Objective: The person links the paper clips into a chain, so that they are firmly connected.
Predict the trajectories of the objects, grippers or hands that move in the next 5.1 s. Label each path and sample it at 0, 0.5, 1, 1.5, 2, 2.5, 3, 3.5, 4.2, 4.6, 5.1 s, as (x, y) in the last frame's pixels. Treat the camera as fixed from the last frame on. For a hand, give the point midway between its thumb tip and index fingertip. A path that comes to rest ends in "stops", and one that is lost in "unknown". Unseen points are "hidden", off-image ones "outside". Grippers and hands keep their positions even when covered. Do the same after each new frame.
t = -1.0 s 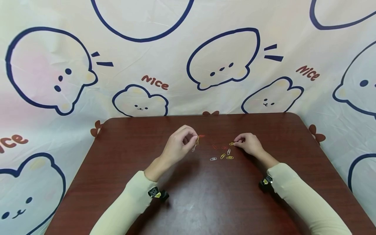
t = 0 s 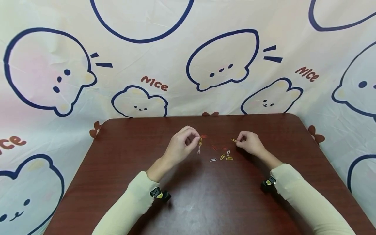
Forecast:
chain of colored paper clips: (200, 144) (201, 144) (203, 143) (206, 143) (208, 144) (208, 144) (207, 144) (212, 145) (208, 145) (207, 145) (202, 146)
yellow paper clip: (234, 140) (233, 139) (231, 135) (221, 136) (211, 135) (211, 135) (214, 134) (212, 134) (210, 136) (209, 136) (205, 137)
right hand: (234, 143) (234, 140) (231, 137) (221, 136) (212, 136) (212, 136) (214, 135) (213, 135) (209, 137) (216, 135) (229, 134)

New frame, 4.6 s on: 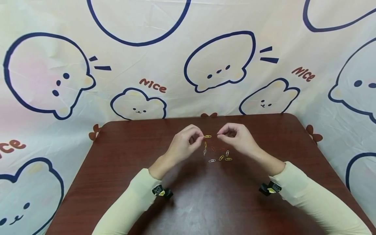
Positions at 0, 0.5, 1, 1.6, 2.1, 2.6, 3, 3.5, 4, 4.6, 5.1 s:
chain of colored paper clips: (206, 146) (201, 147) (193, 146) (192, 146) (194, 146) (195, 146) (197, 145) (199, 144) (201, 145) stops
yellow paper clip: (207, 136) (203, 138) (197, 138) (195, 138) (197, 137) (197, 137) (198, 136) (202, 135) (205, 137) stops
yellow paper clip: (228, 159) (228, 159) (228, 159) (228, 159) (228, 160) (230, 158) (230, 150) (224, 141) (212, 137) (207, 135) (211, 135)
left hand: (199, 138) (194, 140) (188, 141) (187, 140) (189, 140) (189, 139) (190, 139) (193, 138) (197, 139) stops
right hand: (214, 136) (227, 135) (229, 151) (226, 160) (227, 161) (230, 159) (230, 150) (224, 142) (212, 138) (207, 136) (211, 135)

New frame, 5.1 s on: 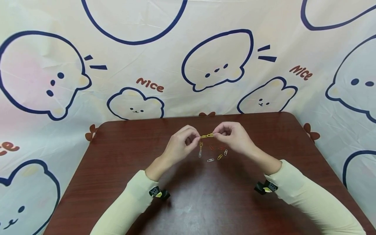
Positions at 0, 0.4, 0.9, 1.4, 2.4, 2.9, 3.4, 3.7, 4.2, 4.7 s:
chain of colored paper clips: (201, 146) (211, 147) (203, 147) (203, 148) (197, 150) stops
yellow paper clip: (204, 136) (209, 138) (206, 138) (204, 139) (195, 141) stops
yellow paper clip: (210, 135) (210, 134) (209, 135) (206, 135) (198, 136) stops
right hand: (210, 135) (210, 134) (208, 134) (206, 135) (225, 148) (226, 152) (223, 152) (224, 153) (224, 154) (224, 146)

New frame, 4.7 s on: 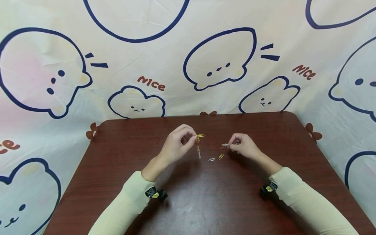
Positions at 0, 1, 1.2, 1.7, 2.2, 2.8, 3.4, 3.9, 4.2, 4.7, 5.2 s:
chain of colored paper clips: (199, 148) (200, 148) (202, 148) (201, 148) (200, 148) (203, 150) (205, 151) (207, 152) (202, 150) (197, 151) (196, 151)
yellow paper clip: (201, 136) (204, 136) (206, 137) (206, 137) (205, 136) (207, 138) (206, 141) (206, 142) (202, 142) hidden hidden
white paper clip: (226, 145) (210, 133) (208, 134) (208, 135) (211, 134) (212, 134) (210, 136) (207, 137) (206, 138) (199, 139) (198, 139)
left hand: (193, 138) (197, 137) (197, 138) (198, 138) (197, 138) (199, 141) (201, 138) (200, 138) (197, 138) (191, 140) (190, 140)
right hand: (225, 146) (211, 134) (208, 135) (208, 136) (211, 134) (211, 135) (210, 137) (206, 138) (208, 136) (219, 138) (221, 147)

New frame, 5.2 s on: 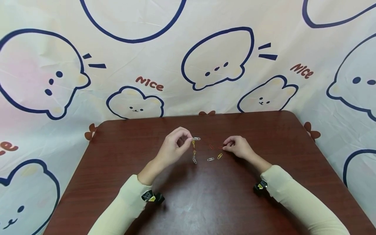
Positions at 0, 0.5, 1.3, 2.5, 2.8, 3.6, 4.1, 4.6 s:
chain of colored paper clips: (194, 151) (193, 151) (196, 151) (199, 151) (199, 151) (198, 150) (200, 151) (206, 151)
white paper clip: (196, 139) (198, 139) (199, 138) (202, 138) (202, 138) (201, 138) (202, 137) (206, 141)
red paper clip: (221, 148) (220, 148) (222, 146) (210, 136) (204, 136) stops
right hand: (220, 146) (219, 148) (221, 146) (210, 137) (204, 137) stops

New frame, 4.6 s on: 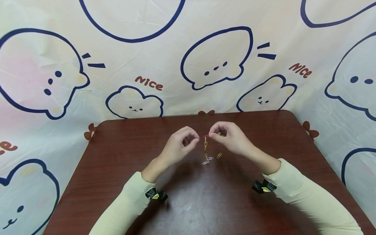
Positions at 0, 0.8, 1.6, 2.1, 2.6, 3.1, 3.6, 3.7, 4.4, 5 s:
chain of colored paper clips: (206, 150) (200, 151) (197, 151) stops
white paper clip: (206, 140) (200, 141) (196, 141) (191, 142) (190, 143) (191, 142) stops
red paper clip: (206, 136) (202, 137) (200, 137) (194, 138) (193, 139) (194, 138) (195, 138) stops
yellow paper clip: (219, 155) (219, 155) (219, 155) (219, 155) (219, 155) (219, 156) (218, 155) (218, 155) (221, 150) (222, 142)
left hand: (195, 140) (196, 138) (192, 138) (186, 140) (186, 140) (186, 140) stops
right hand: (205, 136) (202, 138) (208, 135) (214, 143) (216, 152) (216, 155) (216, 155) (217, 155) (220, 152) (220, 142)

